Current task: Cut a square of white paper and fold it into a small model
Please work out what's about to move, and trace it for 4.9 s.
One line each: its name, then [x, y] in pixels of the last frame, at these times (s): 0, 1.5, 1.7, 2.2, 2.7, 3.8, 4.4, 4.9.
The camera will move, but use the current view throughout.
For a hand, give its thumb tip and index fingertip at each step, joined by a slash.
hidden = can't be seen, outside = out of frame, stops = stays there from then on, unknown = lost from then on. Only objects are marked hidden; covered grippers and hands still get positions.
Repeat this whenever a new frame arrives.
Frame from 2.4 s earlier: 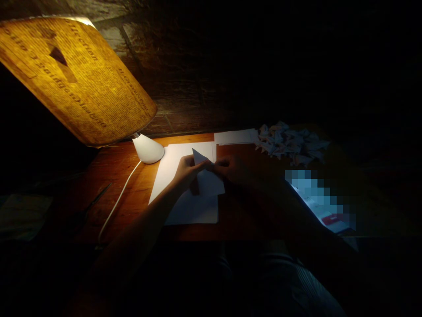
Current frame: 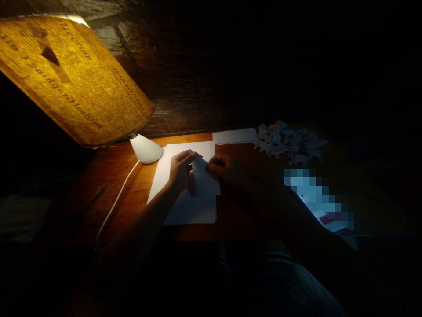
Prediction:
folded white paper: [204, 177] [208, 184] [209, 180] [204, 170] [203, 176] [202, 173] [202, 170] [208, 163]
left hand: [199, 154]/[197, 160] [197, 153]/[199, 159] [197, 148]/[198, 158] [208, 159]/[202, 162] [208, 160]/[202, 164] [192, 151]/[189, 155] [187, 147]/[187, 151] [206, 156]/[204, 159]
right hand: [205, 166]/[209, 169] [203, 168]/[210, 170] [204, 164]/[211, 167] [207, 158]/[212, 163] [205, 163]/[208, 167] [207, 160]/[210, 165] [208, 159]/[212, 163] [215, 152]/[218, 158]

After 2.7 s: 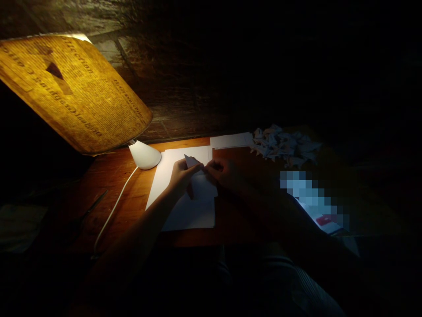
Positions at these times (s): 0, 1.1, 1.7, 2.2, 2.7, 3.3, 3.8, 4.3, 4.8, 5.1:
folded white paper: [201, 180] [201, 178] [200, 175] [206, 167] [209, 168] [208, 156] [204, 167] [209, 176] [207, 180] [210, 180]
left hand: [206, 165]/[200, 168] [190, 156]/[187, 160] [185, 152]/[185, 156] [204, 161]/[202, 164] [205, 166]/[199, 171] [202, 161]/[198, 164] [200, 161]/[198, 159] [204, 164]/[201, 155] [206, 168]/[204, 164] [210, 172]/[207, 164]
right hand: [203, 168]/[206, 172] [205, 165]/[208, 169] [206, 164]/[210, 168] [212, 157]/[215, 162] [215, 153]/[216, 159] [211, 158]/[218, 153] [209, 168]/[215, 142] [206, 165]/[207, 165] [209, 161]/[213, 166] [211, 161]/[213, 161]

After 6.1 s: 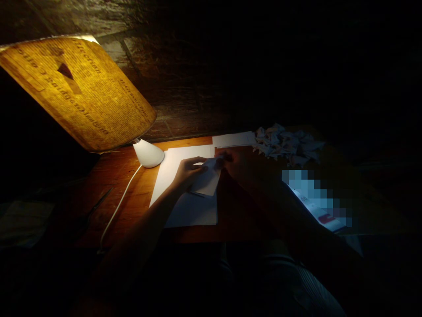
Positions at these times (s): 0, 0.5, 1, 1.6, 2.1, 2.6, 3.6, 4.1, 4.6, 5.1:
left hand: [211, 169]/[210, 163] [214, 166]/[211, 164] [209, 163]/[202, 158] [210, 159]/[199, 168] [206, 155]/[195, 168] [208, 157]/[196, 169] [207, 159]/[194, 172] [216, 167]/[203, 177] [214, 166]/[203, 177] [209, 160]/[200, 172]
right hand: [215, 160]/[215, 158] [217, 156]/[214, 156] [208, 167]/[211, 169] [202, 179]/[208, 177] [204, 175]/[209, 178] [198, 176]/[211, 178] [203, 167]/[213, 171] [212, 151]/[221, 165] [219, 146]/[222, 160] [204, 164]/[215, 170]

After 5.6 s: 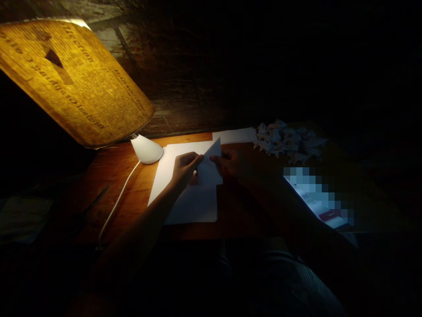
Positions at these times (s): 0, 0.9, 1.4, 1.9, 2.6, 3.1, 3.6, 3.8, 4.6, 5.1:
folded white paper: [210, 166] [210, 163] [207, 174] [206, 181] [206, 182] [206, 181] [206, 177] [205, 177] [208, 174] [210, 176]
left hand: [207, 156]/[198, 167] [203, 156]/[194, 165] [210, 159]/[200, 167] [214, 168]/[204, 174] [213, 167]/[202, 173] [213, 165]/[202, 172] [206, 158]/[199, 164] [209, 161]/[199, 166] [207, 161]/[198, 165] [211, 164]/[203, 167]
right hand: [206, 157]/[215, 162] [208, 151]/[218, 161] [201, 165]/[213, 170] [205, 156]/[216, 165] [212, 149]/[219, 161] [212, 150]/[218, 161] [200, 165]/[215, 170] [202, 164]/[212, 167] [216, 146]/[223, 156] [207, 156]/[218, 161]

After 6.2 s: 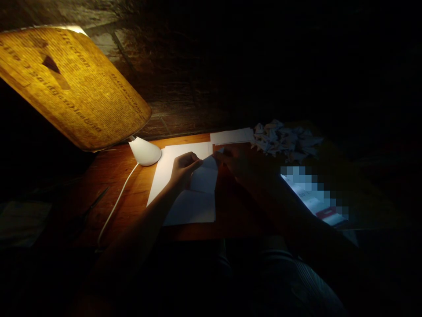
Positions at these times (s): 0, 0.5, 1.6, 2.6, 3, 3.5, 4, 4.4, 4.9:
folded white paper: [205, 175] [208, 171] [206, 164] [205, 172] [206, 173] [206, 175] [204, 175] [205, 171] [209, 170]
left hand: [207, 162]/[197, 166] [202, 161]/[195, 164] [203, 155]/[199, 162] [197, 149]/[197, 161] [206, 158]/[200, 161] [197, 152]/[194, 160] [190, 150]/[188, 158] [194, 155]/[198, 153] [198, 164]/[198, 160]
right hand: [209, 150]/[219, 159] [217, 146]/[223, 153] [203, 160]/[209, 158] [209, 165]/[199, 162] [203, 161]/[208, 164] [203, 162]/[211, 166] [203, 162]/[211, 169] [205, 159]/[209, 164] [207, 156]/[208, 165]

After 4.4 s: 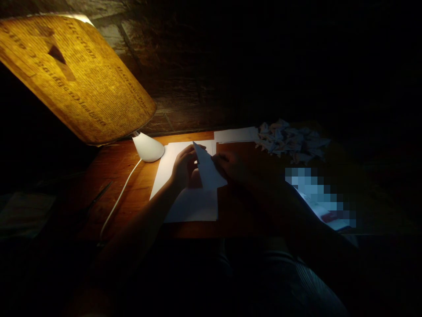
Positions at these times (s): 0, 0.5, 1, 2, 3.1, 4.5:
folded white paper: [208, 169] [213, 168] [208, 169] [220, 153] [213, 166] [210, 168]
left hand: [198, 152]/[202, 151] [202, 162]/[202, 157] [209, 158]/[201, 161] [208, 160]/[204, 156] [211, 159]/[201, 162] [202, 151]/[199, 157]
right hand: [209, 156]/[213, 162] [211, 154]/[212, 163] [204, 166]/[210, 168] [228, 143]/[230, 144] [216, 153]/[223, 153] [212, 160]/[213, 161]

